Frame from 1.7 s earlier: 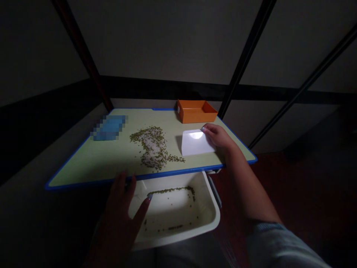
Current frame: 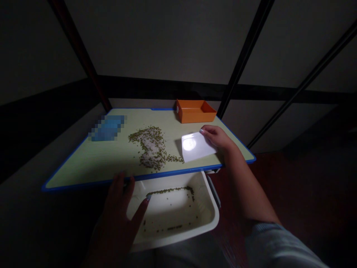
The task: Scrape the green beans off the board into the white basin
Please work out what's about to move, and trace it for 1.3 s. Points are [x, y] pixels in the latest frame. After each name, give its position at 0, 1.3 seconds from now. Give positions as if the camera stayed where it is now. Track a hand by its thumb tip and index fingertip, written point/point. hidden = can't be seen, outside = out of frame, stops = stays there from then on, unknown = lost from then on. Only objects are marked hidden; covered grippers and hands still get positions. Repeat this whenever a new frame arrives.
white plastic scraper: [198, 146] [191, 145]

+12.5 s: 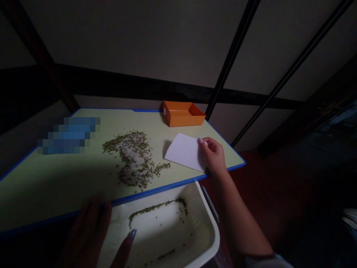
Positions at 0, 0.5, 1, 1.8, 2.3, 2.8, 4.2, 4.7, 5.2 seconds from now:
white plastic scraper: [186, 152] [181, 153] [184, 157] [194, 154] [187, 161] [192, 151] [194, 155] [196, 157] [198, 151]
right hand: [199, 140]/[199, 146] [191, 140]/[191, 146] [189, 143]/[190, 148] [203, 139]/[204, 146] [193, 144]/[195, 149] [203, 136]/[202, 144] [200, 141]/[202, 146] [203, 143]/[204, 147] [210, 138]/[210, 144]

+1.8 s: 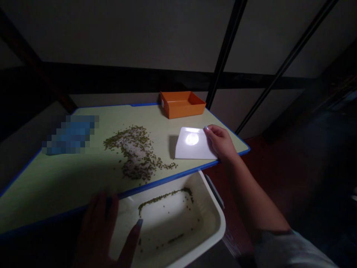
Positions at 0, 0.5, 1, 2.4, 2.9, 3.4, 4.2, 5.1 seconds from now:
white plastic scraper: [195, 144] [188, 151] [192, 141] [195, 145] [197, 147] [199, 141] [196, 141] [195, 148]
right hand: [203, 127]/[205, 135] [192, 133]/[195, 139] [202, 125]/[203, 133] [200, 129]/[202, 135] [203, 131]/[205, 136] [210, 126]/[210, 133] [206, 128]/[206, 133] [200, 132]/[200, 136]

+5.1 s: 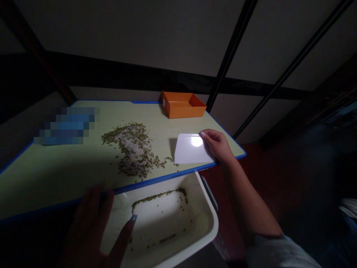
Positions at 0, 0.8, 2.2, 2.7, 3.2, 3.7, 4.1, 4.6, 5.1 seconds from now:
white plastic scraper: [193, 149] [192, 150] [181, 156] [177, 157] [179, 151] [194, 147] [192, 150] [191, 147] [191, 153]
right hand: [199, 134]/[199, 137] [198, 134]/[198, 139] [185, 137]/[185, 143] [181, 138]/[183, 143] [187, 134]/[188, 140] [206, 132]/[206, 139] [201, 135]/[203, 141] [201, 134]/[201, 140] [200, 137]/[201, 142]

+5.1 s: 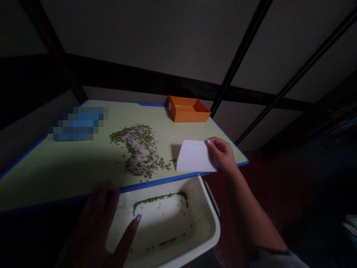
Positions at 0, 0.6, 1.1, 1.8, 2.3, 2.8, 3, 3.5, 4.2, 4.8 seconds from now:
white plastic scraper: [196, 156] [193, 151] [198, 150] [206, 147] [204, 148] [204, 149] [204, 149] [204, 150] [200, 149] [202, 146]
right hand: [205, 142]/[205, 147] [202, 138]/[201, 142] [210, 138]/[207, 141] [218, 135]/[217, 139] [216, 136]/[215, 139] [215, 137]/[215, 141] [216, 137]/[215, 142] [216, 137]/[215, 141] [210, 137]/[210, 142] [214, 135]/[213, 139]

